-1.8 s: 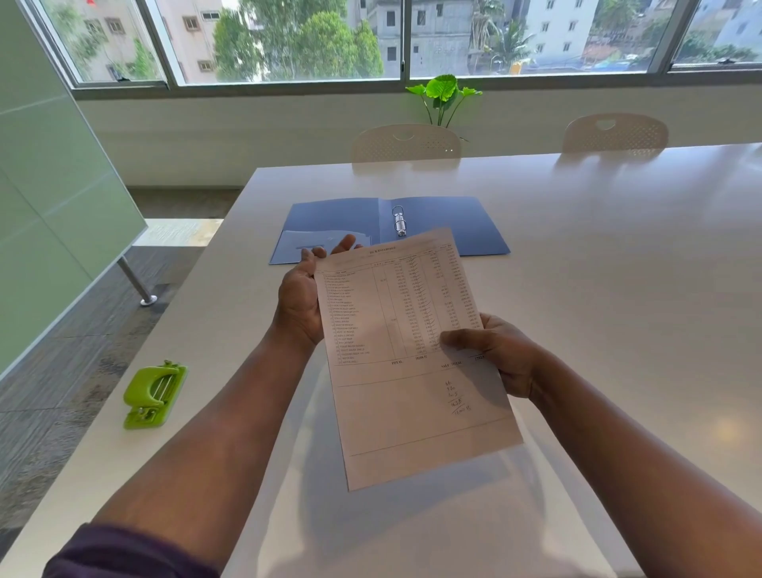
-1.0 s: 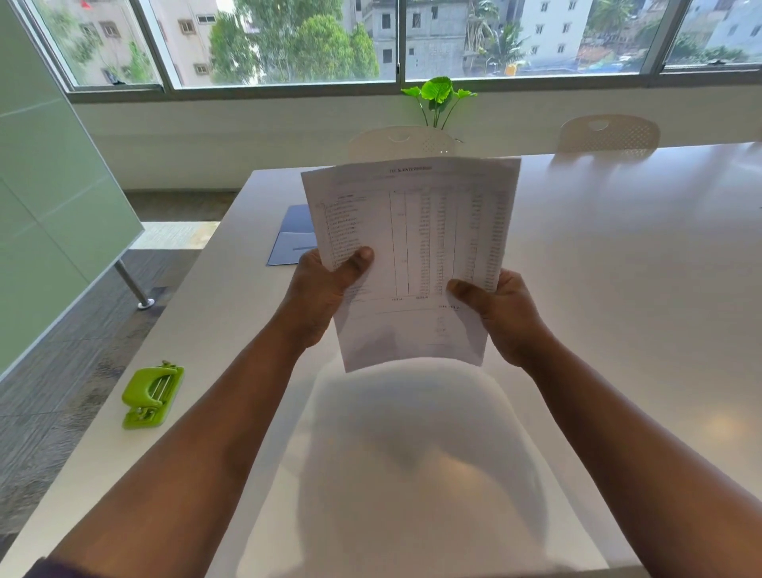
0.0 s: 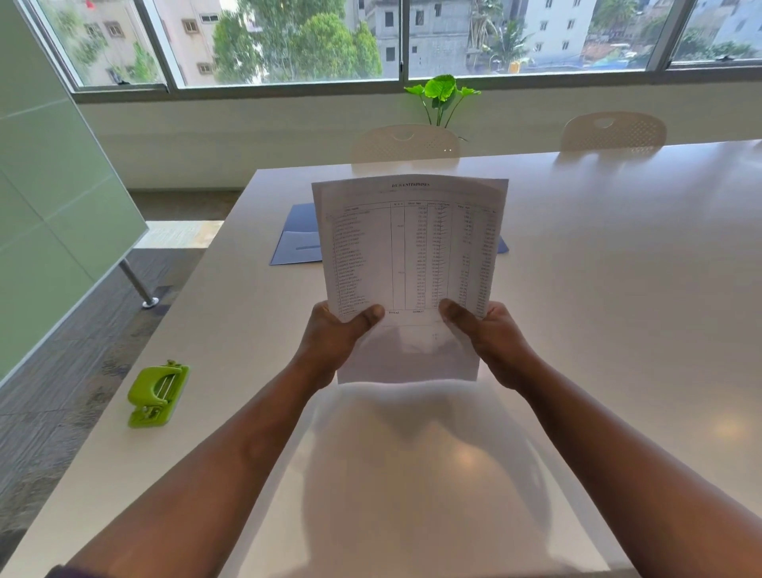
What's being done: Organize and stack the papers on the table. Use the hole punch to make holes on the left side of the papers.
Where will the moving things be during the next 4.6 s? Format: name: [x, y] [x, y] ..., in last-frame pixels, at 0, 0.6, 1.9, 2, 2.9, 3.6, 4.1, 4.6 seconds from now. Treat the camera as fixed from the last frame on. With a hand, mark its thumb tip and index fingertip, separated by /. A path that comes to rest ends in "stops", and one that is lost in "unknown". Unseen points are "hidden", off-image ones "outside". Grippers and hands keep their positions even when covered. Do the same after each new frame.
stack of printed papers: [408, 286] [378, 335] [393, 333] [428, 333] [473, 340] [477, 339] [471, 342] [456, 341]
green hole punch: [157, 393] [157, 393] [267, 354] [314, 348] [396, 346] stops
left hand: [382, 307]/[373, 293] [344, 346]/[337, 337] [281, 324]/[277, 340] [318, 320]/[315, 335] [383, 321]/[383, 339] stops
right hand: [443, 306]/[438, 301] [413, 332]/[402, 336] [427, 330]/[421, 332] [458, 331]/[451, 330] [505, 340]/[496, 338] [508, 342]/[501, 341] [500, 341]/[493, 339] [487, 339]/[480, 339]

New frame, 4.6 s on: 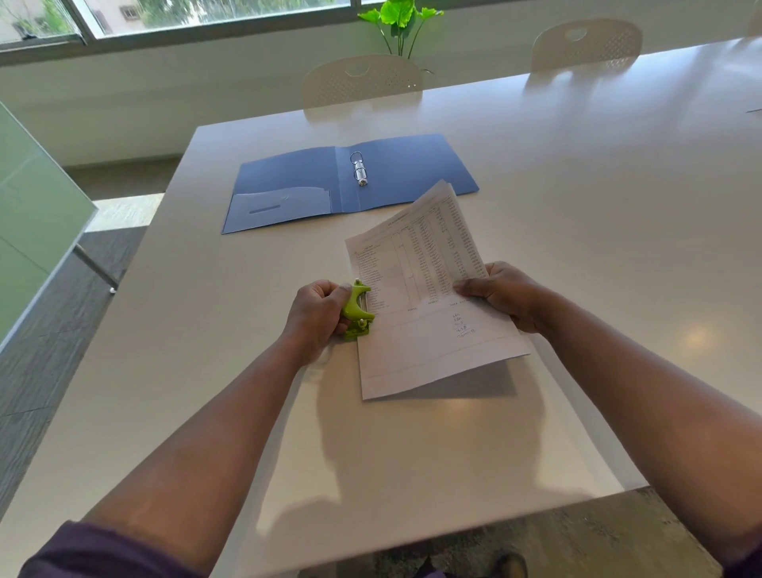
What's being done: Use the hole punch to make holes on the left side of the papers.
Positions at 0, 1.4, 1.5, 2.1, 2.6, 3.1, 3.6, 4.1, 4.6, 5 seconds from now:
left hand: [346, 282]/[351, 299] [345, 283]/[351, 300] [345, 284]/[351, 300] [345, 282]/[351, 299] [355, 287]/[351, 299] [357, 298]/[332, 320] [354, 294]/[326, 327] [350, 296]/[325, 327] [357, 296]/[335, 326] [351, 295]/[335, 325]

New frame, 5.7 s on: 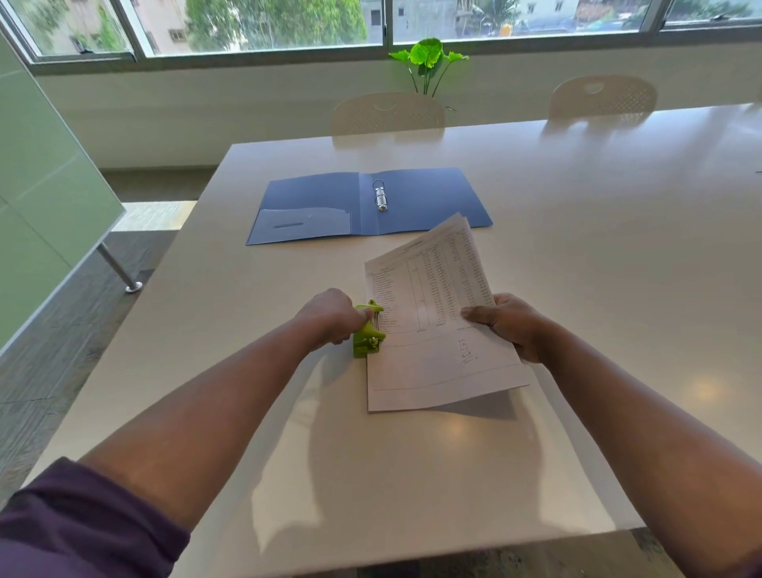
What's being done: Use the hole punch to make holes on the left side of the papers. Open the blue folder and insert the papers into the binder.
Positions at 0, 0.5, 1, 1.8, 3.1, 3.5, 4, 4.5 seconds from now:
stack of printed papers: [433, 319] [433, 318] [445, 316] [534, 302] [599, 318] stops
green hole punch: [367, 329] [366, 327] [366, 329] [372, 323] [372, 323] [372, 323] [372, 323] [341, 329]
left hand: [373, 309]/[350, 329] [372, 308]/[355, 326] [372, 308]/[358, 327] [469, 299]/[461, 301] [562, 309]/[539, 289] [562, 307]/[539, 291] [556, 306]/[538, 287] [418, 302]/[412, 282]
right hand: [464, 314]/[459, 312] [464, 313]/[461, 311] [480, 315]/[473, 314] [576, 312]/[562, 308] [635, 307]/[648, 275] [569, 312]/[568, 296] [570, 312]/[569, 295] [425, 331]/[430, 298]

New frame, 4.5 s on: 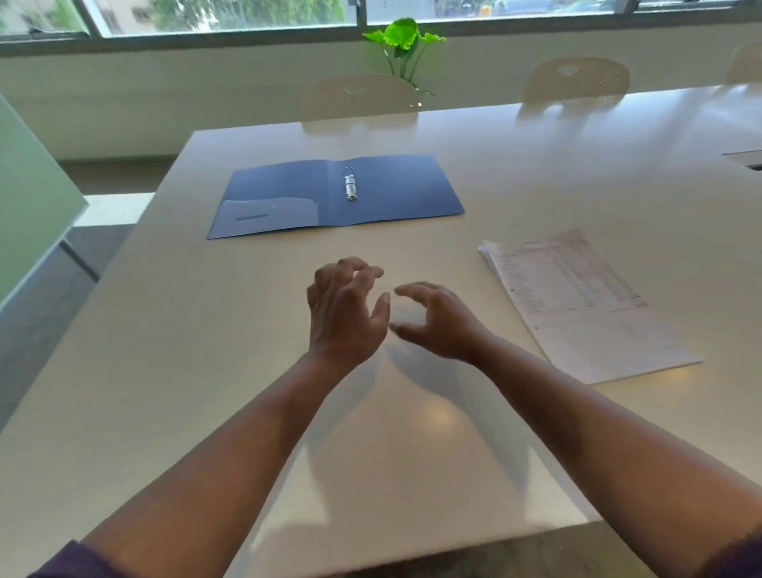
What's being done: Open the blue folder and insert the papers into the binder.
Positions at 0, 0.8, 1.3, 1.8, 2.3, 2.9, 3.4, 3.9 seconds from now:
green hole punch: [303, 327] [254, 338] [83, 386] [79, 386] [81, 387] [62, 393] stops
left hand: [383, 297]/[376, 276] [244, 321]/[250, 325] [56, 374]/[66, 372] [37, 375]/[57, 376] [33, 375]/[56, 377] [106, 306]/[112, 304] [308, 259]/[303, 254] [344, 217]/[329, 205]
right hand: [391, 327]/[398, 291] [253, 371]/[266, 309] [65, 428]/[92, 365] [49, 427]/[84, 367] [50, 426]/[82, 360] [149, 338]/[175, 298] [365, 259]/[376, 247] [374, 216]/[385, 202]

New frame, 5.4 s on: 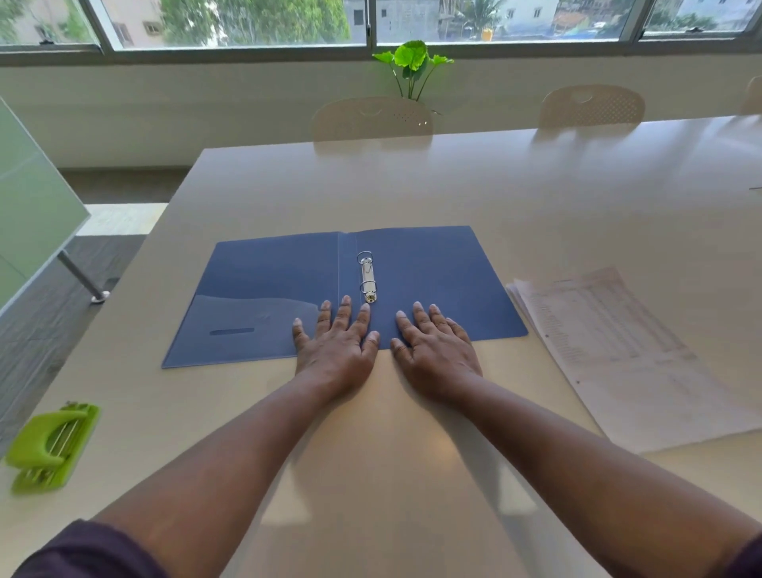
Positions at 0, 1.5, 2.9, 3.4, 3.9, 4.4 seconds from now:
blue ring binder: [354, 290] [360, 393] [362, 401] [360, 398] [352, 391] [352, 391]
left hand: [374, 331]/[364, 301] [387, 447]/[375, 423] [376, 398]/[363, 360] [377, 398]/[377, 361] [460, 398]/[450, 351] [617, 393]/[575, 350]
right hand: [394, 339]/[401, 309] [386, 395]/[389, 361] [394, 395]/[406, 353] [396, 397]/[397, 387] [469, 392]/[465, 348] [648, 354]/[682, 342]

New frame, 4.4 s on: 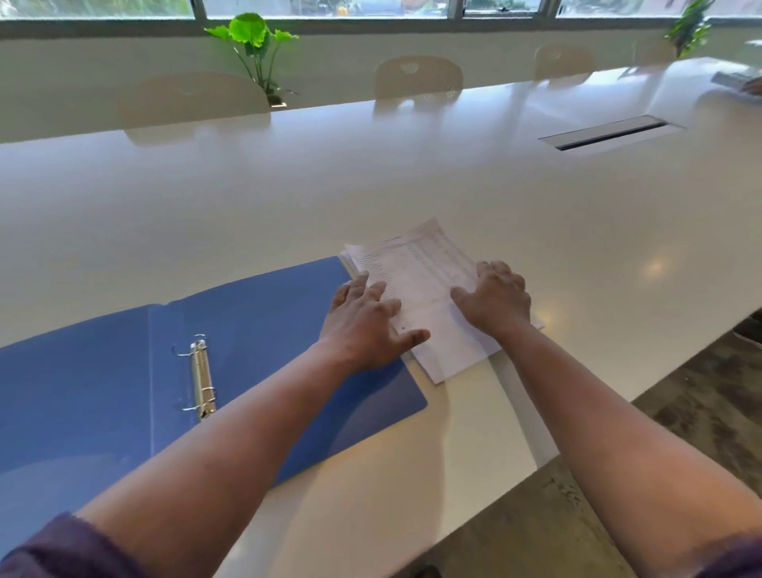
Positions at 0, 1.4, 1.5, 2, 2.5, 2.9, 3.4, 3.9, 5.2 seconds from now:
stack of printed papers: [435, 298] [443, 293] [443, 292] [424, 239] [314, 200] [275, 243] [283, 252] [256, 287] [246, 310]
left hand: [425, 329]/[398, 300] [433, 336]/[399, 308] [433, 337]/[399, 308] [384, 265]/[355, 257] [248, 205]/[251, 201] [199, 227]/[218, 236] [218, 238]/[234, 241] [188, 268]/[205, 293] [196, 375]/[193, 373]
right hand: [455, 289]/[482, 272] [493, 272]/[482, 276] [493, 264]/[486, 273] [490, 219]/[484, 234] [387, 238]/[382, 224] [342, 273]/[333, 248] [338, 282]/[333, 255] [311, 273]/[302, 270] [288, 284]/[284, 281]

